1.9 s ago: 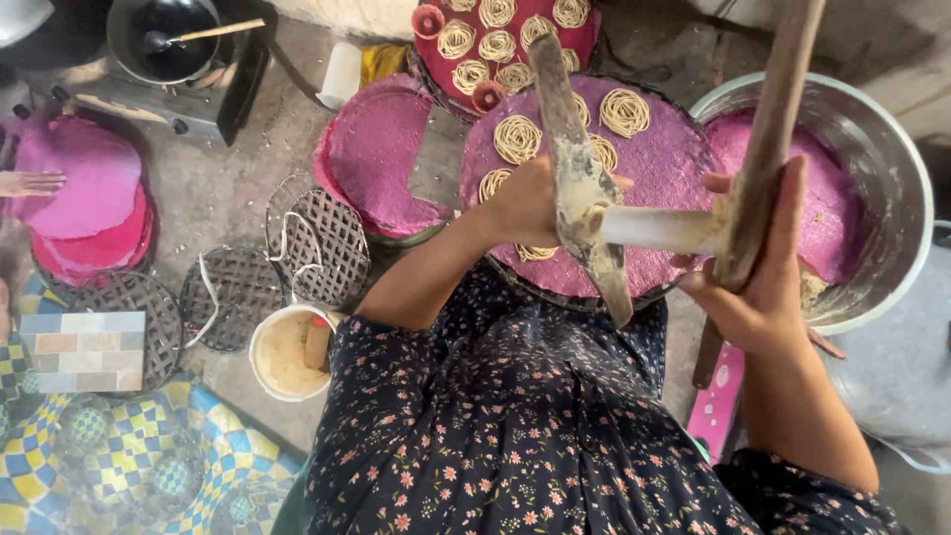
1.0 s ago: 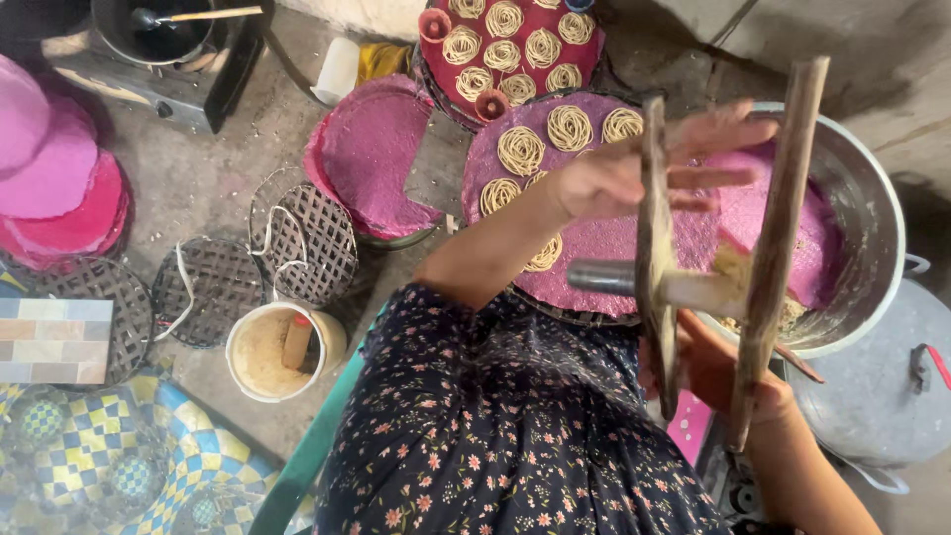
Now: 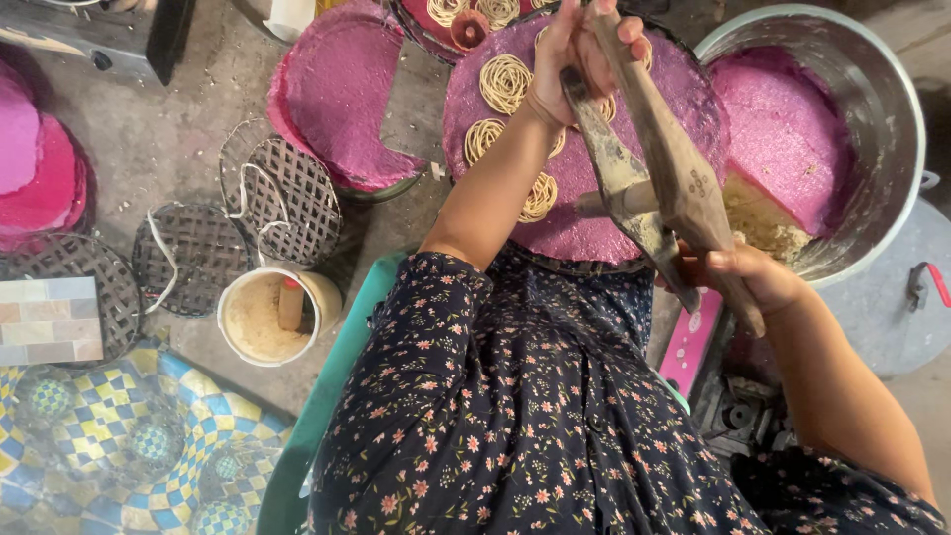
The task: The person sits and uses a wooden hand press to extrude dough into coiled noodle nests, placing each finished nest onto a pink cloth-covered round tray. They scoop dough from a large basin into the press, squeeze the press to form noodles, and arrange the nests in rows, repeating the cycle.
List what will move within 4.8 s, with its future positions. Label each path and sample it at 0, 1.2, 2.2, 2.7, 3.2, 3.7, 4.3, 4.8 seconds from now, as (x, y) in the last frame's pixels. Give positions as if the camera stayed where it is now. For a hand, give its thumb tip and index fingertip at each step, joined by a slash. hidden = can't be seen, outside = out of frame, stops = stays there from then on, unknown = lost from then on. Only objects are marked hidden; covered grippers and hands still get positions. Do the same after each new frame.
wooden press handle with metal barrel: (624, 190) (614, 216) (681, 210) (646, 199) (627, 163) (614, 163) (603, 175) (617, 180)
wooden press handle with white plunger: (684, 181) (684, 243) (737, 234) (710, 213) (676, 155) (666, 169) (656, 184) (668, 191)
left hand: outside/(599, 23) (546, 20)/(586, 64) (618, 224)/(610, 214) outside/(636, 59) outside unknown
right hand: (718, 263)/(669, 246) (714, 336)/(694, 285) (728, 329)/(714, 291) (720, 311)/(689, 274) (700, 227)/(675, 217) (703, 255)/(690, 229) (688, 271)/(681, 240) (696, 277)/(693, 247)

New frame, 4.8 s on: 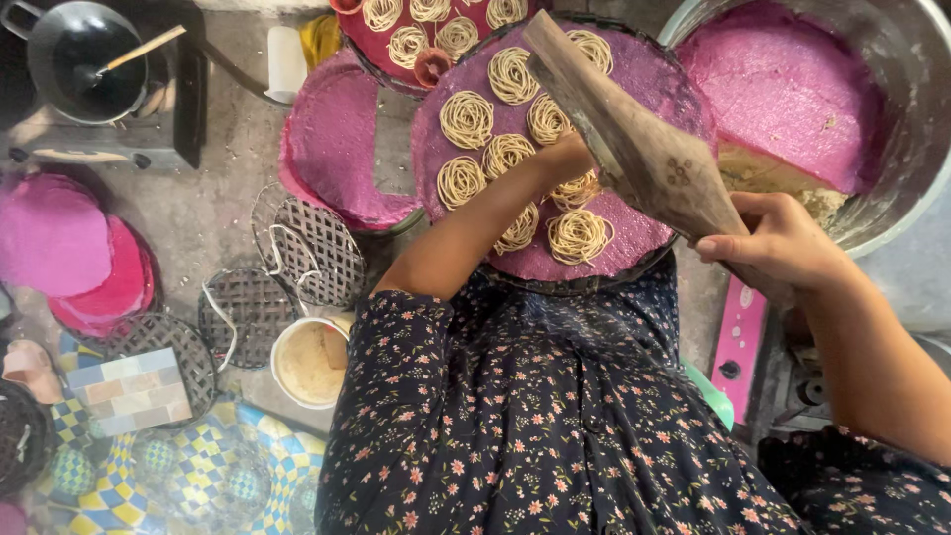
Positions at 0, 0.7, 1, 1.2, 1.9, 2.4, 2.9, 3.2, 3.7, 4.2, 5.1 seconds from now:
wooden press handle with metal barrel: (606, 166) (684, 145) (644, 183) (648, 187) (634, 182) (637, 198) (639, 214) (645, 202) (697, 164) (604, 195) (442, 250)
wooden press handle with white plunger: (661, 166) (740, 141) (697, 167) (701, 177) (679, 169) (675, 168) (682, 205) (686, 196) (749, 161) (506, 173) (399, 197)
round woven tray with pink cloth: (562, 152) (562, 152) (562, 152) (562, 152) (562, 152) (562, 152) (562, 152) (562, 152) (562, 152) (552, 145) (557, 124)
left hand: (627, 149)/(632, 129) (590, 185)/(580, 139) outside outside/(593, 23) outside/(563, 17) outside/(545, 20) (575, 54)/(643, 71) (633, 163)/(621, 182) (634, 180)/(631, 158) (539, 146)/(533, 148) (441, 188)/(443, 169)
right hand: (707, 250)/(702, 217) (749, 227)/(735, 217) (752, 256)/(705, 253) (749, 234)/(713, 251) (733, 236)/(722, 225) (723, 233)/(723, 199) (729, 273)/(718, 269) (731, 262)/(719, 258) (772, 235)/(751, 232) (693, 151)/(705, 128) (584, 246)/(579, 258)

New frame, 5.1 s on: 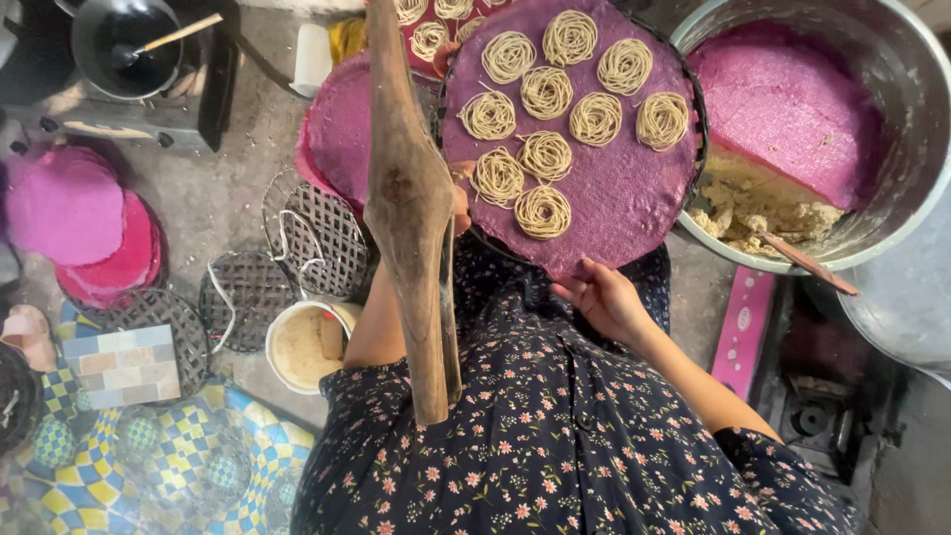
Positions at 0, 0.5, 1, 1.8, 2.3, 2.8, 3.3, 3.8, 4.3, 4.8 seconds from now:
wooden press handle with metal barrel: (446, 245) (606, 160) (710, 173) (700, 163) (511, 72) (597, 91) (585, 106) (564, 107) (697, 181) (716, 179)
wooden press handle with white plunger: (409, 190) (641, 141) (694, 215) (899, 208) (737, 78) (731, 165) (716, 180) (697, 186) (667, 211) (675, 225)
wooden dough spatula: (795, 256) (795, 256) (795, 256) (795, 256) (811, 272) (853, 246) (765, 275) (764, 256) (903, 223) outside
left hand: (451, 184)/(454, 167) (593, 192)/(577, 174) (680, 226)/(679, 210) (755, 202)/(777, 157) (563, 65)/(586, 12) (654, 122)/(658, 73) (641, 145)/(649, 93) (607, 152)/(617, 91) (673, 196)/(685, 180) (691, 182)/(699, 170)
right hand: (587, 257)/(581, 268) (681, 241)/(623, 242) (686, 223)/(709, 187) outside (762, 251)/(764, 249) (795, 250)/(793, 253) (711, 264)/(711, 266) (750, 271)/(754, 261) (913, 266)/(912, 241) (803, 182)/(797, 174)

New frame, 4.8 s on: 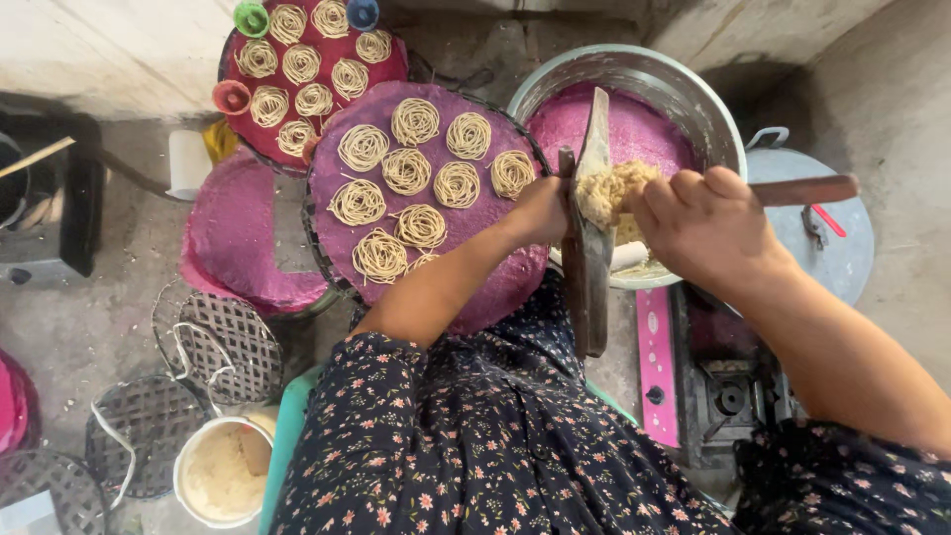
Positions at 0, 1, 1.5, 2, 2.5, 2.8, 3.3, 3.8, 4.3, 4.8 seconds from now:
wooden press handle with metal barrel: (594, 208) (602, 208) (600, 210) (585, 174) (595, 193) (602, 199) (599, 174) (591, 173) (596, 162) (592, 177)
wooden press handle with white plunger: (572, 256) (576, 261) (573, 254) (573, 235) (574, 250) (574, 254) (608, 240) (593, 231) (585, 229) (580, 239)
wooden dough spatula: (736, 195) (697, 193) (713, 196) (758, 156) (741, 178) (748, 164) (689, 168) (695, 201) (672, 217) (658, 221)
left hand: (574, 215)/(578, 203) (571, 211)/(572, 204) (582, 217)/(578, 208) (577, 192)/(568, 179) (578, 202)/(574, 188) (578, 203)/(577, 198) (585, 176)/(580, 153) (575, 179)/(571, 162) (586, 175)/(577, 158) (581, 184)/(580, 179)
right hand: (651, 205)/(643, 199) (721, 200)/(739, 186) (744, 198)/(765, 194) (790, 167)/(809, 155) (730, 179)/(759, 174) (652, 191)/(676, 187) (701, 190)/(703, 187) (703, 216)/(721, 208) (659, 218)/(681, 208) (650, 224)/(668, 219)

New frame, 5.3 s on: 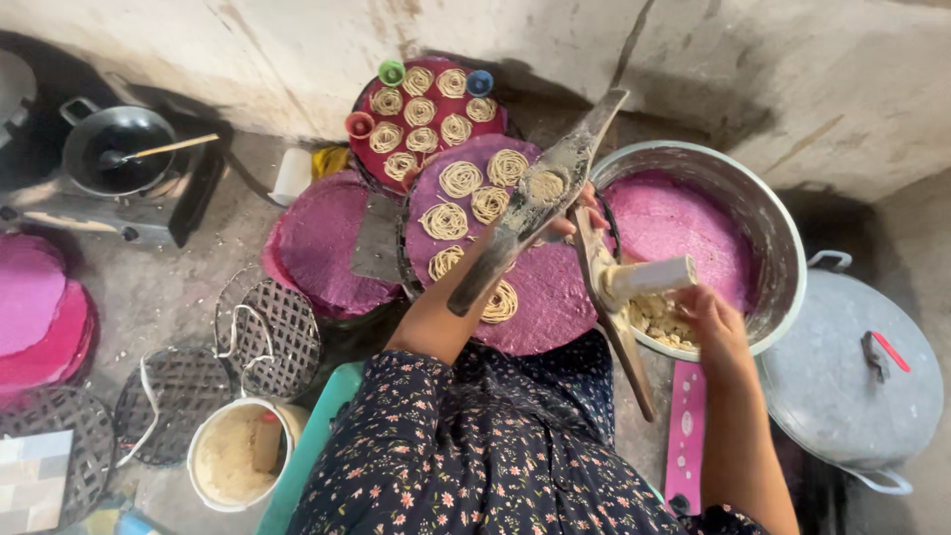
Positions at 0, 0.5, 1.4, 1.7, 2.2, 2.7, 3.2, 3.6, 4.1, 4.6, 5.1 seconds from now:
wooden press handle with metal barrel: (545, 187) (536, 263) (422, 310) (405, 310) (463, 302) (512, 294) (620, 321) (597, 273) (597, 269) (580, 256) (613, 296)
wooden press handle with white plunger: (606, 285) (666, 263) (398, 307) (356, 314) (435, 334) (565, 300) (717, 285) (646, 260) (653, 270) (647, 275) (673, 314)
wooden dough spatula: (687, 309) (688, 318) (691, 337) stops
left hand: (578, 229)/(599, 198) (547, 287)/(571, 238) (420, 309)/(436, 278) (402, 310)/(418, 279) (482, 351)/(494, 313) (526, 330)/(539, 286) (600, 228)/(650, 115) (527, 138)/(562, 153) (514, 128)/(570, 140) (493, 135)/(552, 146) (546, 166)/(624, 192)
right hand: (711, 291)/(687, 275) (645, 312)/(695, 229) outside outside outside (608, 397)/(564, 317) (803, 404)/(667, 370) (703, 335)/(649, 312) (728, 374)/(691, 353) (715, 380)/(688, 348) (730, 423)/(703, 406)

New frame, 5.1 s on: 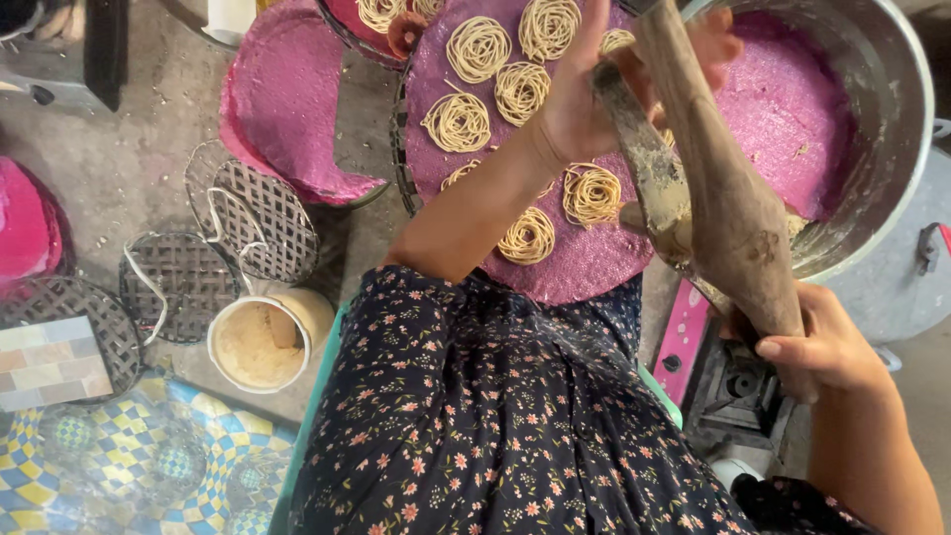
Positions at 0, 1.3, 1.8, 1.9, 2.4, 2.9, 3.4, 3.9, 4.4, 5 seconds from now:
wooden press handle with metal barrel: (664, 201) hidden (426, 189) (429, 192) (587, 143) (640, 172) (616, 171) (628, 157) (611, 189) (619, 180)
wooden press handle with white plunger: (740, 230) (499, 153) (363, 143) (366, 146) (641, 138) (719, 168) (682, 163) (698, 172) (678, 204) (671, 193)
loosely coiled noodle nest: (591, 195) (583, 188) (573, 205) (622, 204) hidden hidden hidden hidden hidden hidden
left hand: outside/(713, 47) (517, 172)/(524, 119) (445, 166)/(456, 127) (449, 166)/(460, 128) (573, 154)/(566, 130) outside outside outside outside (612, 161)/(612, 173)
right hand: (772, 351)/(739, 319) (591, 193)/(613, 156) (573, 211)/(580, 200) (625, 207)/(631, 197) (691, 222)/(636, 193) (770, 225)/(678, 217) (730, 221)/(693, 235) (749, 240)/(732, 233) (723, 277)/(703, 264) (711, 270)/(691, 265)

